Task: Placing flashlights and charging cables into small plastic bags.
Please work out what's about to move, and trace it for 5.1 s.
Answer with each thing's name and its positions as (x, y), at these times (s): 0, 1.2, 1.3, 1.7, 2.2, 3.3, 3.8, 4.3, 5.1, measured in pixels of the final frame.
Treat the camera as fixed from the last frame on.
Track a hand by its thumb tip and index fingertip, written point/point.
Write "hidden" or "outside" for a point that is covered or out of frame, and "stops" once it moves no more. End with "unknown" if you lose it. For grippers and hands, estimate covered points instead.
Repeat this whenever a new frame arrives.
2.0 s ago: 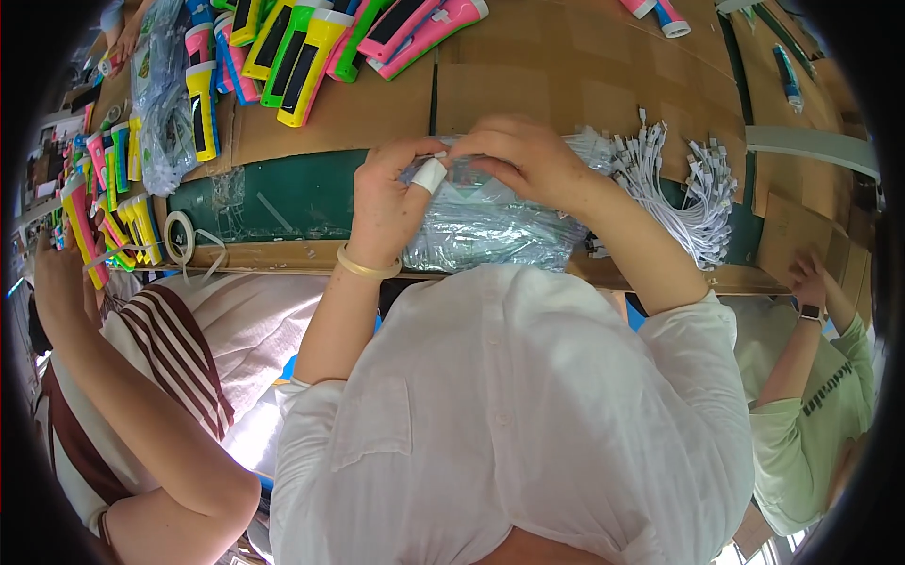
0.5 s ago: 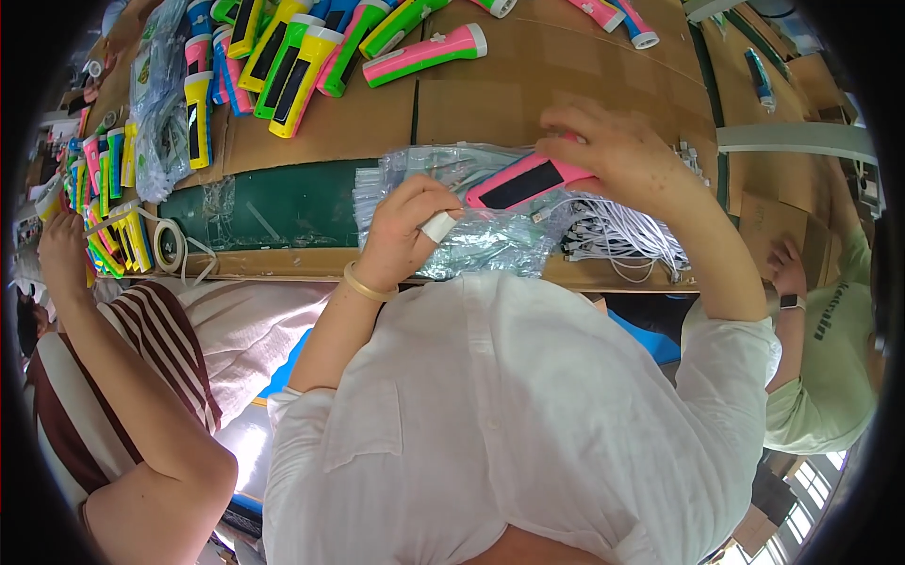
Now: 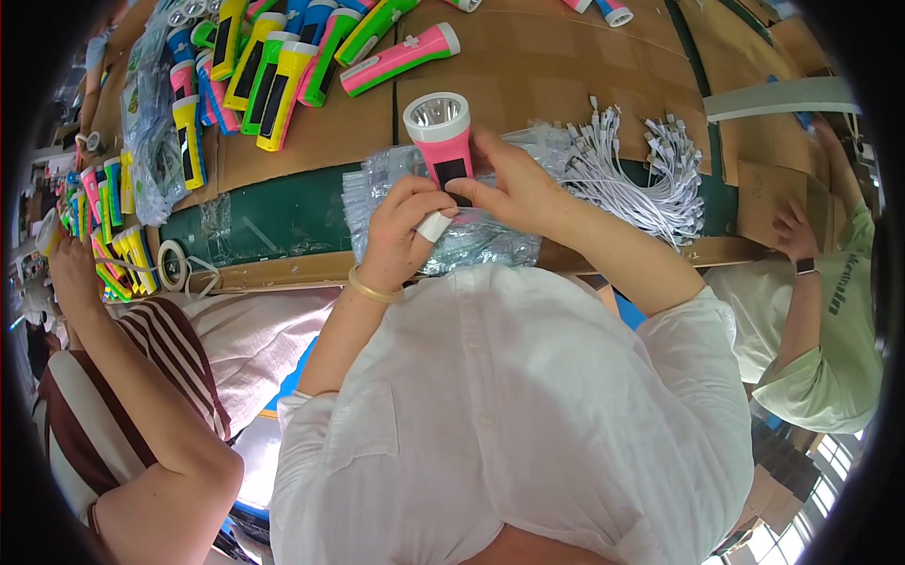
pink and blue flashlight: (444, 145) (515, 216) (516, 218) (507, 222) (481, 230) (691, 44) (720, 43) stops
small clear plastic bag: (467, 209) (530, 201) (529, 203) (512, 212) (478, 223) (697, 43) (722, 45) stops
small clear plastic bag: hidden hidden hidden hidden hidden hidden (461, 158) (444, 174) (482, 177)
white charging cable: hidden (655, 177) (671, 151) (532, 181) (489, 207) hidden hidden hidden hidden
left hand: (444, 215)/(444, 205) (453, 214)/(444, 205) (459, 215)/(450, 207) (458, 218)/(447, 212) (443, 221)/(432, 206) (428, 137)/(428, 136) (437, 146)/(446, 133) (409, 169)/(404, 155) (423, 192)/(431, 180)
right hand: (454, 192)/(453, 142) (686, 185)/(685, 191) (715, 176)/(711, 186) (587, 185)/(598, 198) (513, 207)/(530, 205) (719, 64)/(721, 63) (476, 139)/(471, 126) (453, 156)/(438, 148) (461, 64)/(445, 33)

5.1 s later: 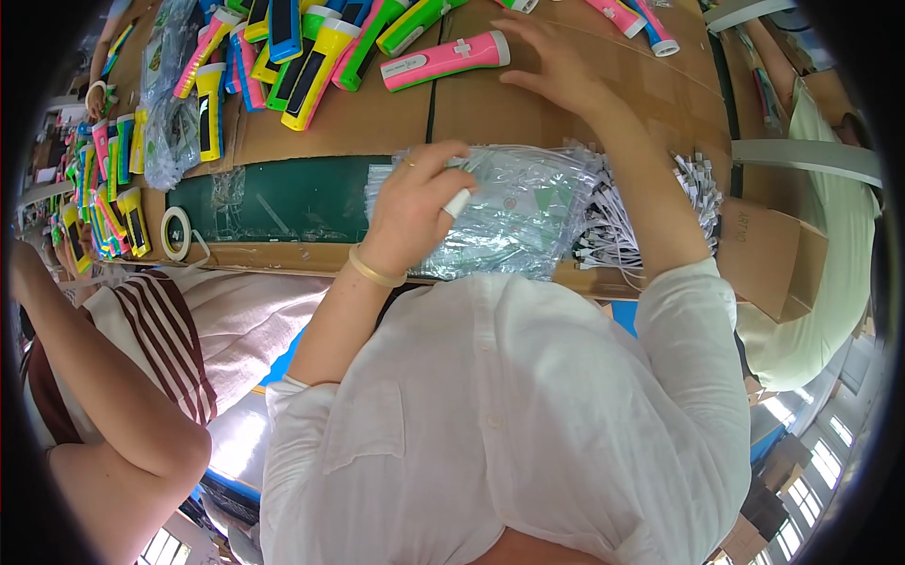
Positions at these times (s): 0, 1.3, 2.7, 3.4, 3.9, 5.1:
pink and green flashlight: (444, 59) (525, 189) (514, 223) (507, 229) (478, 239) (748, 92)
small clear plastic bag: (516, 191) (522, 238) (523, 219) (511, 223) (483, 241) (752, 90)
white charging cable: hidden hidden (694, 169) (536, 205) (482, 204) hidden
left hand: (454, 196)/(465, 186) (479, 231)/(484, 221) (448, 223)/(442, 217) (452, 224)/(446, 216) (438, 219)/(438, 208) (476, 143)/(479, 137)
right hand: (507, 70)/(497, 36) (532, 228)/(523, 149) (712, 214)/(707, 213) (589, 222)/(604, 229) (482, 209)/(490, 202) (746, 83)/(753, 85)

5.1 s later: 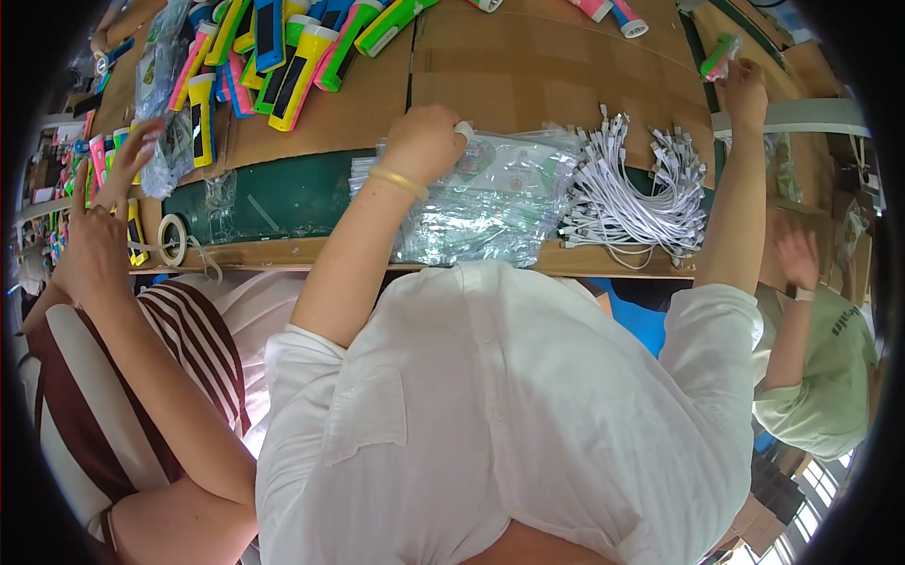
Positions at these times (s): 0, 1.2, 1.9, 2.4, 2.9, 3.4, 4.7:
pink and green flashlight: (718, 59) (740, 63) stops
pink and blue flashlight: (625, 16) (625, 16) (625, 16) (560, 158) (491, 166) (503, 201) (506, 202)
small clear plastic bag: (723, 58) (742, 66) stops
small clear plastic bag: hidden (458, 164) (510, 187) (499, 206) (495, 212) (504, 194) (507, 194)
left hand: (453, 133)/(455, 128) (423, 163)/(419, 149) (462, 220)/(487, 214) (459, 209)/(469, 201) (459, 206)/(461, 197) (445, 191)/(443, 181) (454, 192)/(451, 181)
right hand: (719, 54)/(727, 55) (468, 155)/(456, 148) (613, 33)/(635, 15) (633, 179)/(601, 117) (511, 197)/(501, 157) (596, 202)/(597, 190) (663, 139)/(644, 141)

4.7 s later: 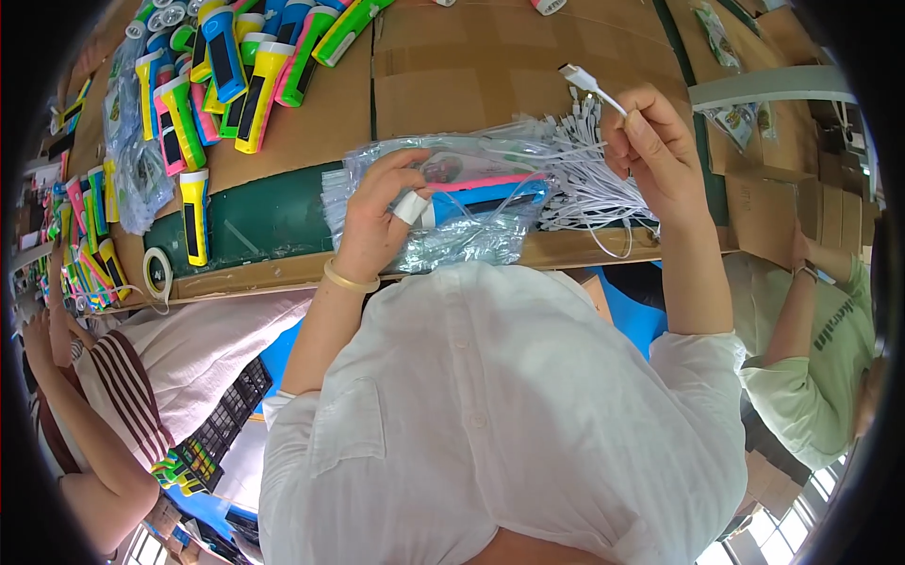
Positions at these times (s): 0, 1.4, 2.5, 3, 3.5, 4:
pink and blue flashlight: (481, 199) (458, 201) (449, 194) (455, 199) (451, 202) (475, 193)
small clear plastic bag: (481, 191) (439, 191) (433, 187) (441, 189) (436, 204) (454, 192)
white charging cable: (611, 103) (511, 180) (472, 163) (459, 147) (438, 184) (483, 173)
left hand: (426, 195)/(421, 184) (410, 198)/(398, 191) (413, 198)/(410, 187) (410, 205)/(415, 191) (417, 201)/(420, 186) (392, 187)/(388, 181)
right hand: (636, 114)/(616, 119) (514, 170)/(516, 166) (507, 168)/(498, 158) (492, 150)/(487, 137) (446, 201)/(439, 182) (540, 166)/(541, 157)

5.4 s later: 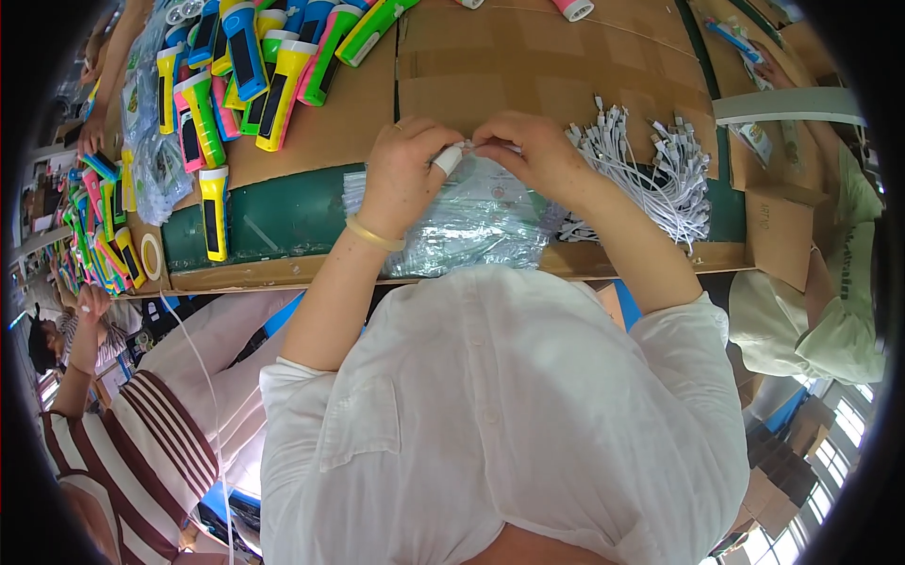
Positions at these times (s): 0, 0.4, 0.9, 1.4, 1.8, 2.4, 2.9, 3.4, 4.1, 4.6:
pink and yellow flashlight: (573, 7) (573, 7) (573, 7) outside (537, 172) (473, 174) (512, 206) (504, 209) (475, 217) (439, 231)
small clear plastic bag: (478, 169) (444, 174) (468, 165) (494, 204) (494, 223) (484, 226) (501, 199) (498, 201) (482, 201) (448, 219)
white charging cable: hidden hidden hidden hidden hidden hidden hidden (657, 134) (530, 171) (454, 181)
left hand: (455, 152)/(455, 142) (413, 168)/(410, 151) (406, 191)/(417, 176) (458, 234)/(473, 233) (445, 224)/(463, 219) (453, 218)/(450, 209) (428, 202)/(422, 195) (436, 205)/(426, 194) (435, 206)/(429, 195) (410, 207)/(412, 195)
right hand: (491, 153)/(489, 141) (456, 164)/(437, 154) (526, 145)/(522, 135) (581, 22)/outside (611, 132)/(578, 135) (501, 202)/(485, 156) (539, 193)/(534, 170) (671, 167)/(668, 167) (578, 175)/(589, 180) (465, 192)/(472, 182)

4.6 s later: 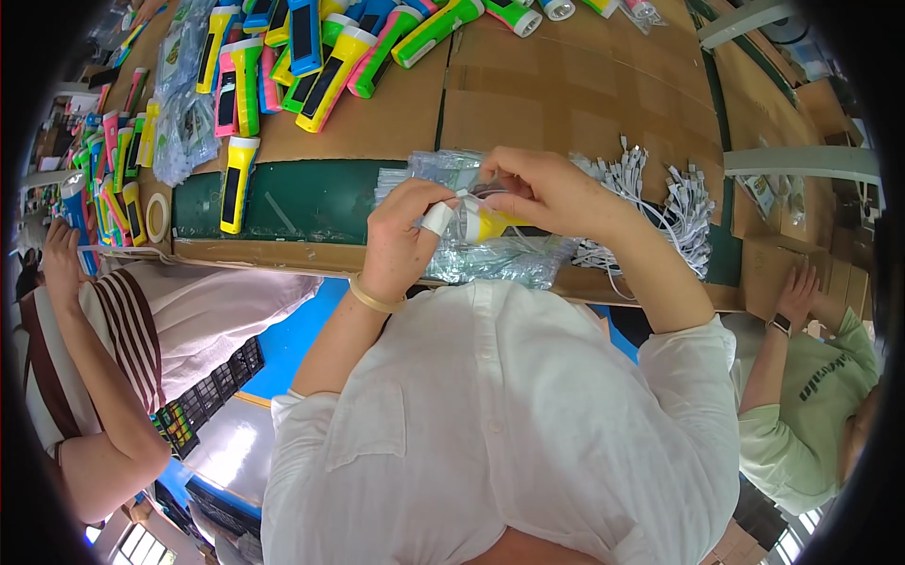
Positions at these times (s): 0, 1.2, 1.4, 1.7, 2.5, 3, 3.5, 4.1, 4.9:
pink and yellow flashlight: (506, 222) (603, 213) (692, 101) (787, 105) (787, 105) (787, 105) (787, 105) (787, 105) hidden
green and pink flashlight: (512, 14) (512, 14) (512, 14) (512, 14) (512, 14) (512, 14) (518, 28) (568, 193) (537, 226)
small clear plastic bag: (503, 216) (597, 206) (692, 93) (788, 104) (788, 104) (788, 104) (788, 104) (788, 104) hidden
small clear plastic bag: hidden hidden hidden (521, 205) (488, 218) (511, 203) (522, 222) (516, 243) (521, 218)
left hand: (442, 209)/(448, 197) (470, 192)/(472, 186) (474, 193)/(469, 194) (484, 202)/(486, 193) (455, 207)/(449, 191) (452, 223)/(457, 215) (487, 250)/(492, 246) (492, 232)/(494, 226) (463, 207)/(459, 201)
right hand: (497, 202)/(504, 194) (620, 193)/(618, 189) (716, 113)/(715, 109) (696, 92)/(701, 79) (490, 208)/(475, 196) (549, 126)/(548, 115) (530, 55)/(552, 38) (561, 221)/(561, 145) (576, 211)/(576, 202)

